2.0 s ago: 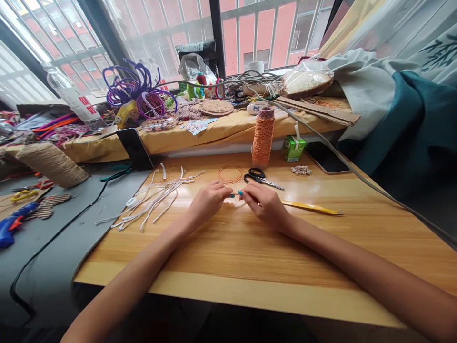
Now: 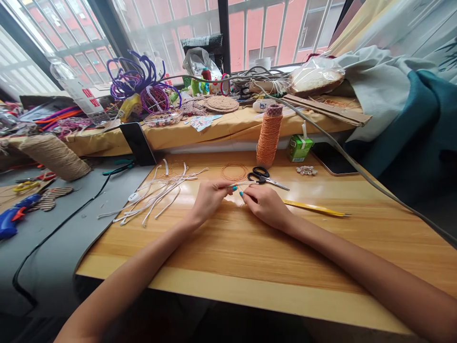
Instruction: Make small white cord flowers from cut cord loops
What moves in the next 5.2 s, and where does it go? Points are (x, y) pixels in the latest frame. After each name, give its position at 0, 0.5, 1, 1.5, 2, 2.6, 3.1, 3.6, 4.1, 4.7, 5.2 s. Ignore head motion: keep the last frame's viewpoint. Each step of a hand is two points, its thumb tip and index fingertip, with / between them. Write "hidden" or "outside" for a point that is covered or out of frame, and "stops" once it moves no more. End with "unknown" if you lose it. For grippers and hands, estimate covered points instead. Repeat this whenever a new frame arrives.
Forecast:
white cord bundle with orange thread: (241, 189) (251, 201) (253, 196) (249, 195) (244, 199) (241, 196) (242, 196) (249, 192) stops
left hand: (234, 187)/(237, 190) (240, 198)/(246, 203) (240, 192)/(247, 190) (241, 192)/(244, 193) (239, 193)/(238, 199) (240, 192)/(239, 199) (238, 197)/(238, 203) (236, 197)/(238, 200) (242, 197)/(244, 194) (235, 184)/(240, 178) (236, 186)/(233, 178)
right hand: (244, 194)/(247, 205) (247, 188)/(249, 199) (244, 191)/(249, 206) (244, 184)/(245, 194) (239, 195)/(236, 195) (237, 192)/(235, 190) (237, 192)/(238, 197) (243, 185)/(249, 190) stops

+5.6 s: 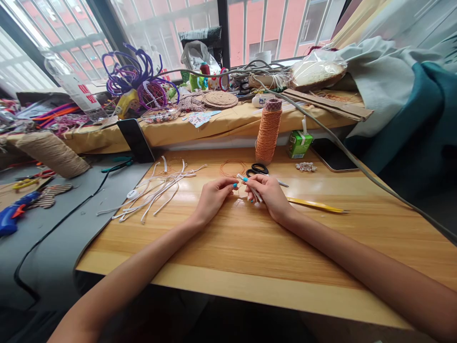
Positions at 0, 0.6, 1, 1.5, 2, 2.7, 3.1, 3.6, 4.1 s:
white cord bundle with orange thread: (250, 188) (249, 187) (248, 187) (246, 189) (243, 189) (240, 189) (241, 189) (242, 190) (246, 187)
left hand: (234, 187)/(239, 182) (235, 188)/(242, 185) (240, 187)/(243, 187) (240, 185)/(241, 190) (241, 186)/(242, 190) (238, 184)/(239, 188) (239, 184)/(242, 189) (238, 192)/(244, 188) (239, 193)/(247, 190)
right hand: (245, 180)/(247, 186) (243, 180)/(246, 187) (244, 179)/(248, 184) (241, 180)/(244, 187) (242, 182)/(239, 184) (240, 186)/(233, 185) (243, 184)/(236, 187) (244, 182)/(239, 188) (247, 179)/(244, 181)

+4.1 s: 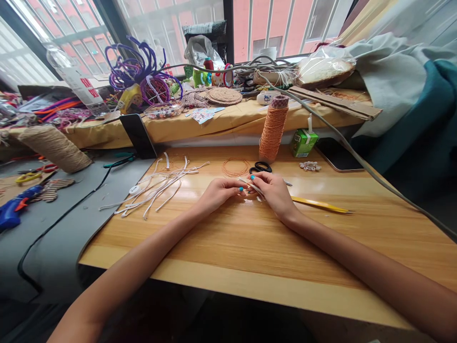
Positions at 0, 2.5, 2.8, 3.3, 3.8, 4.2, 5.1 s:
white cord bundle with orange thread: (249, 185) hidden (252, 188) (247, 188) (238, 193) stops
left hand: (243, 191)/(251, 188) (269, 201)/(278, 188) (243, 178)/(249, 175) (238, 186)/(243, 188) (233, 186)/(234, 185) (236, 188)/(237, 187) (239, 190)/(235, 191)
right hand: (251, 177)/(248, 180) (255, 170)/(256, 175) (258, 168)/(259, 174) (247, 179)/(249, 176) (246, 189)/(238, 179) (245, 189)/(238, 188) (247, 190)/(244, 192)

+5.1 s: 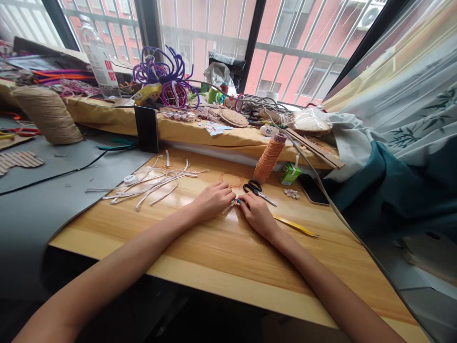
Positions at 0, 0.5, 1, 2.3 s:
white cord bundle with orange thread: (234, 204) (236, 203) (236, 204) (235, 181)
left hand: (234, 200)/(229, 201) (236, 203)/(231, 204) (235, 202)/(231, 203) (234, 187)/(232, 197)
right hand: (240, 202)/(236, 203) (239, 204)/(236, 209) (240, 204)/(236, 210) (254, 193)/(248, 187)

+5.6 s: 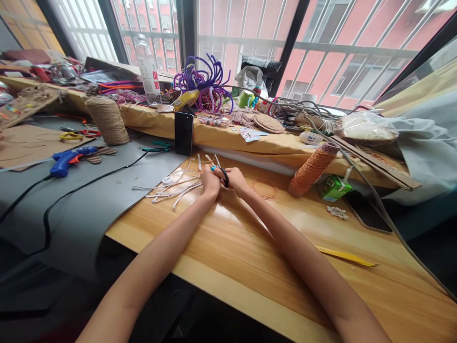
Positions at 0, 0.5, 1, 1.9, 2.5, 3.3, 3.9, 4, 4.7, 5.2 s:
white cord bundle with orange thread: (212, 163) (212, 163) (213, 162) (213, 163) (214, 164) (275, 193) (292, 214) (293, 213) (294, 215) (281, 210)
black-handled scissors: (223, 174) (222, 178) (222, 178) (222, 178) (225, 178) (316, 221) (338, 229) stops
left hand: (215, 170)/(216, 171) (216, 171)/(215, 171) (215, 171)/(216, 172) (215, 171)/(217, 173) (217, 173)/(219, 173) (267, 198)/(265, 202) (286, 220)/(273, 222) (286, 220)/(272, 223) (280, 215)/(280, 216) (275, 218)/(276, 216)
right hand: (213, 171)/(221, 180) (213, 171)/(224, 184) (212, 173)/(222, 185) (213, 173)/(222, 185) (216, 172)/(223, 185) (316, 221)/(313, 218) (276, 232)/(270, 229) (278, 231)/(271, 225) (293, 223)/(278, 212) (290, 225)/(280, 219)

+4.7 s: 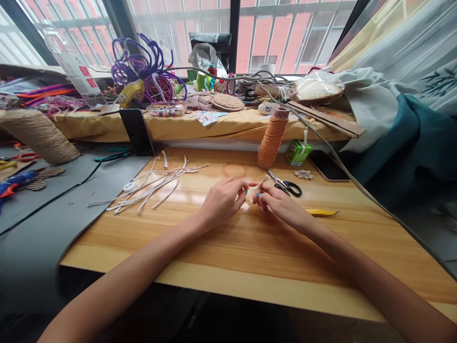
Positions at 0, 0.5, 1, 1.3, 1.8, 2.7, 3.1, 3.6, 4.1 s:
white cord bundle with orange thread: (260, 187) (249, 186) (248, 191) (249, 192) (248, 183) (244, 205) (245, 206) (247, 206) (247, 198)
left hand: (245, 191)/(246, 191) (243, 194)/(245, 192) (236, 190)/(237, 197) (239, 192)/(234, 198) (233, 185)/(237, 189) (245, 197)/(241, 197) (247, 200)/(244, 203) (247, 201)/(244, 204) (244, 197)/(243, 194)
right hand: (259, 194)/(247, 188) (258, 197)/(250, 195) (267, 190)/(257, 193) (269, 190)/(259, 194) (269, 177)/(269, 164) (257, 198)/(252, 204) (257, 202)/(254, 208) (257, 203)/(252, 208) (255, 194)/(256, 204)

